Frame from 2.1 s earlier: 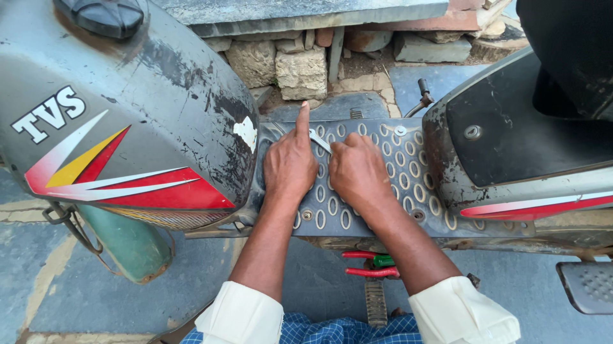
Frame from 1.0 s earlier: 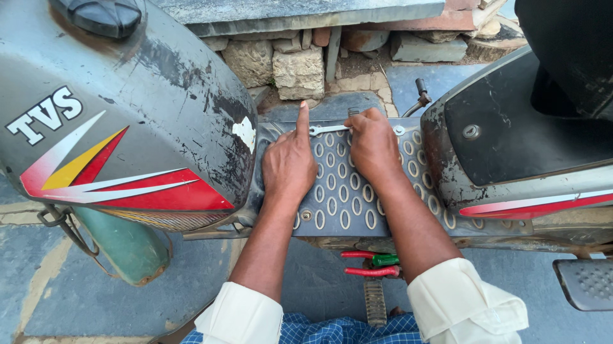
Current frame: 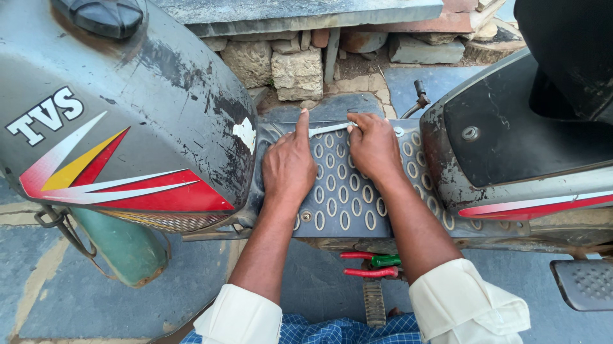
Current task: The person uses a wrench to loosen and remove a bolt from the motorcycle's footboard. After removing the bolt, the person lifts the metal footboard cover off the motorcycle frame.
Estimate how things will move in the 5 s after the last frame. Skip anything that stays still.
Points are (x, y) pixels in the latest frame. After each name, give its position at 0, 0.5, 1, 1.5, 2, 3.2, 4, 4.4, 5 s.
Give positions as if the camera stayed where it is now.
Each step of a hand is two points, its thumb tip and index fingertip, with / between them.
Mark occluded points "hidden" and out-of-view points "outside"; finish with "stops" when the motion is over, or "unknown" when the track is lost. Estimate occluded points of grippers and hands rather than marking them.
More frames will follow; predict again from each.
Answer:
silver open-ended wrench: (332, 128) (331, 135) (320, 155) (333, 145) (334, 133) (330, 134) (318, 154) (320, 152) (324, 150)
right hand: (352, 127)/(349, 115) (342, 142)/(348, 134) (321, 172)/(330, 164) (343, 157)/(349, 149) (362, 131)/(352, 126) (342, 143)/(342, 128) (321, 170)/(327, 159) (329, 165)/(328, 154) (337, 162)/(331, 152)

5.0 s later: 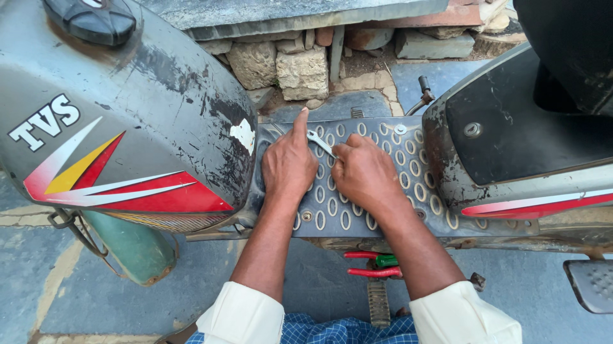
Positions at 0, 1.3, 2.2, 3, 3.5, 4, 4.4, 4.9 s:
silver open-ended wrench: (327, 148) (334, 131) (333, 131) (320, 152) (331, 144) (334, 133) stops
right hand: (340, 160)/(334, 150) (359, 135)/(348, 129) (348, 133)/(347, 128) (323, 170)/(331, 161) (345, 156)/(348, 147) (365, 135)/(353, 127) (363, 131)/(349, 124) (348, 137)/(348, 130)

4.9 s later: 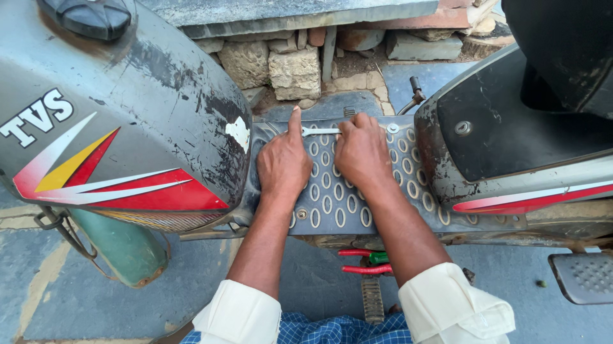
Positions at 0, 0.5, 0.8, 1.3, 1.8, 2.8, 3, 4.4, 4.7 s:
silver open-ended wrench: (326, 131) (321, 140) (317, 148) (315, 148) (319, 145) (325, 127) (325, 128) (317, 148) (318, 147)
right hand: (341, 136)/(341, 129) (328, 155)/(336, 143) (321, 168)/(328, 154) (322, 164)/(326, 151) (331, 156)/(332, 145) (347, 135)/(339, 120) (345, 135)/(339, 119) (324, 164)/(328, 156) (324, 162)/(328, 152)

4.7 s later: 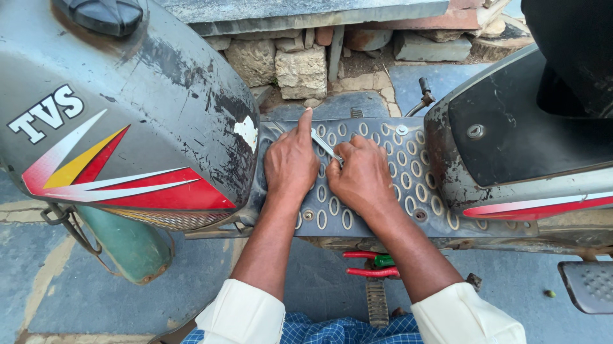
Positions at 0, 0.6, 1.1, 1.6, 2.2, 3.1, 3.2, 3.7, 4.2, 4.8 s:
silver open-ended wrench: (327, 147) (329, 144) (335, 131) (332, 126) (332, 128) (330, 143) (330, 143) (334, 140) (393, 161) (407, 153)
left hand: (306, 147)/(304, 107) (302, 146)/(298, 105) (304, 147)/(301, 105) (305, 147)/(302, 105) (306, 148)/(301, 108) (304, 147)/(301, 106) (305, 147)/(301, 107) (304, 147)/(301, 105) (305, 147)/(310, 120) (358, 162)/(385, 140)
right hand: (333, 162)/(337, 153) (341, 157)/(344, 148) (368, 135)/(354, 129) (356, 132)/(345, 118) (346, 134)/(346, 123) (343, 148)/(343, 146) (343, 148)/(342, 145) (356, 151)/(347, 142) (389, 178)/(394, 173) (395, 172)/(403, 172)

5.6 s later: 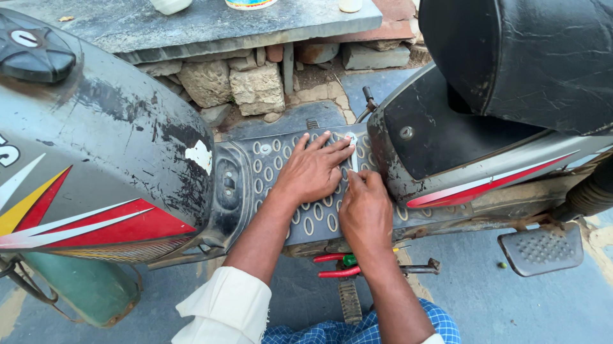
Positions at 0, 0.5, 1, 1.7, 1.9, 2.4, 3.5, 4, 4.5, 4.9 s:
silver open-ended wrench: (354, 158) (357, 160) (358, 160) (356, 161) (356, 161) (346, 161) (335, 142) (332, 154) (329, 166) (327, 150)
left hand: (335, 170)/(349, 146) (336, 169)/(350, 144) (341, 166)/(349, 143) (336, 168)/(348, 143) (337, 168)/(347, 143) (334, 165)/(349, 142) (338, 155)/(341, 147) (336, 181)/(332, 149) (337, 178)/(325, 142) (321, 162)/(309, 133)
right hand: (351, 187)/(350, 172) (345, 185)/(350, 176) (335, 202)/(351, 182) (331, 208)/(358, 187) (329, 207)/(360, 185) (324, 209)/(344, 186) (340, 154)/(346, 122) (337, 153)/(348, 132) (338, 158)/(342, 143) (347, 146)/(345, 144)

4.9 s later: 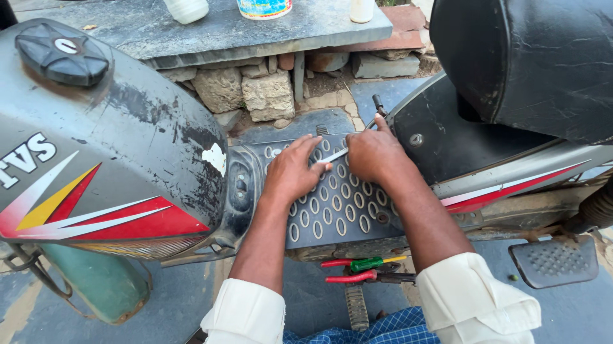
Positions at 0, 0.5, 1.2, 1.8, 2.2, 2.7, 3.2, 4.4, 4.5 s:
silver open-ended wrench: (336, 156) (332, 140) (334, 140) (341, 158) (345, 162) (360, 161) (356, 160) (347, 161) (348, 160)
left hand: (330, 167)/(318, 138) (317, 139)/(312, 134) (314, 140)/(308, 138) (331, 167)/(339, 155) (330, 167)/(340, 159) (339, 178)/(351, 168) (337, 179)/(354, 166) (344, 185)/(346, 167) (343, 184)/(347, 167)
right hand: (357, 152)/(354, 150) (359, 151)/(352, 146) (330, 174)/(331, 160) (330, 188)/(339, 161) (340, 190)/(342, 175) (357, 185)/(358, 174) (349, 187)/(349, 174) (359, 153)/(361, 149) (359, 154)/(361, 152)

